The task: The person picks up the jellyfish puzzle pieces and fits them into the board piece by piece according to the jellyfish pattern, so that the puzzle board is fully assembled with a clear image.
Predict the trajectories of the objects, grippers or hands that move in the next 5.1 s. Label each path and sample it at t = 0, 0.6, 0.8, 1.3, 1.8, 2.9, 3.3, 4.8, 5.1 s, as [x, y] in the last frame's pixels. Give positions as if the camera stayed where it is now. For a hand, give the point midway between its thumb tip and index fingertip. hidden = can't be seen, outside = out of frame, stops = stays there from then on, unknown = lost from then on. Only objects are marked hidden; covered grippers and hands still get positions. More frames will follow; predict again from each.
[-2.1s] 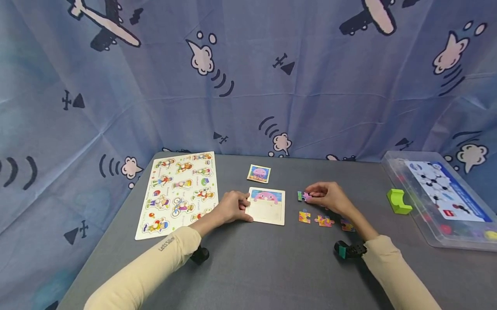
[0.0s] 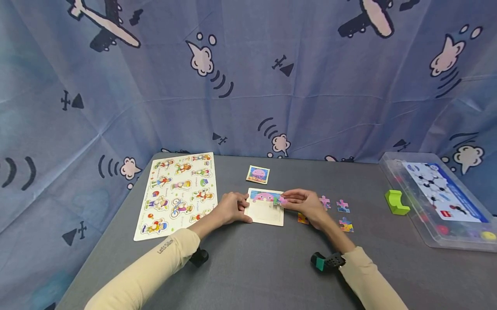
green and pink jigsaw piece: [280, 201] [268, 201] [266, 200] [257, 202] stops
right hand: [291, 200] [280, 199] [278, 199] [268, 201] [264, 202] [264, 200] [264, 201] [269, 200] [277, 198]

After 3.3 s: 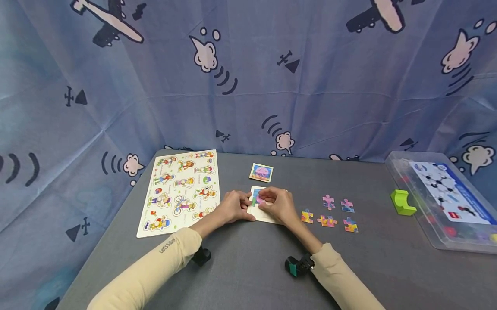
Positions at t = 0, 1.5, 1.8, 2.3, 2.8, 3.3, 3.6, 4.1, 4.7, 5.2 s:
right hand: [267, 200] [273, 198] [281, 197] [304, 194] [323, 192] [340, 196] [341, 200] [341, 200] [339, 197] [333, 198]

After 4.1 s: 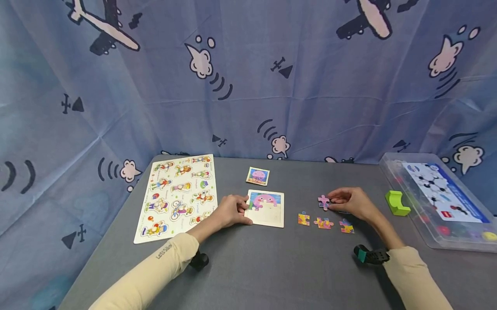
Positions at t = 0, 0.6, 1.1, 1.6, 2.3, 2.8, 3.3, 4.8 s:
pink jigsaw piece: [324, 201] [320, 200] [315, 200] [309, 200] [297, 201] [286, 202] [274, 202] [264, 207]
right hand: [337, 201] [335, 199] [328, 200] [324, 200] [311, 201] [300, 202] [289, 201] [277, 206]

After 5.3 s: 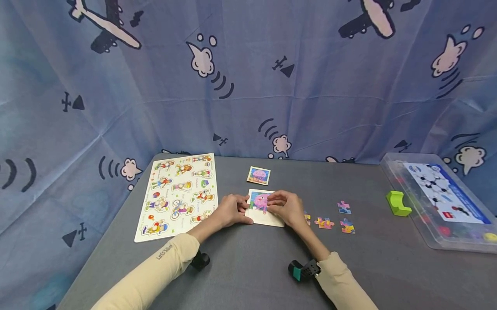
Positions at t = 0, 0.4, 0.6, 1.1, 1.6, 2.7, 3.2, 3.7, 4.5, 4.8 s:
right hand: [276, 203] [276, 204] [278, 201] [299, 195] [319, 192] [350, 198] [357, 205] [356, 207] [357, 203] [353, 204]

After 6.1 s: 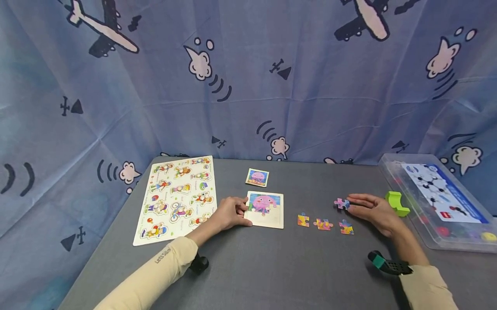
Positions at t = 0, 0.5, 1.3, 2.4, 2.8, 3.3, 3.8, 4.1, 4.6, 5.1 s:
pink and blue jigsaw piece: [342, 203] [335, 203] [322, 203] [300, 201] [292, 201] [285, 203] [278, 206] [276, 208] stops
right hand: [355, 203] [350, 202] [336, 201] [315, 199] [307, 200] [299, 200] [294, 203] [290, 205] stops

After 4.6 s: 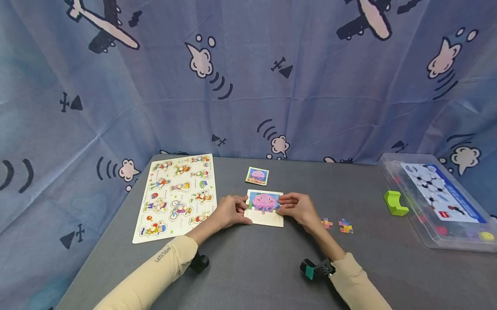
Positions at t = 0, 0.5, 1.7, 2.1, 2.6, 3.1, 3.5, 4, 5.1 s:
yellow-orange corner jigsaw piece: [303, 219] [303, 219] [303, 219] [303, 219] [303, 219] [304, 219] [302, 218] [297, 214] [291, 216]
right hand: [286, 205] [287, 204] [300, 199] [307, 202] [312, 212] [314, 219] [313, 217] [308, 212] [302, 217]

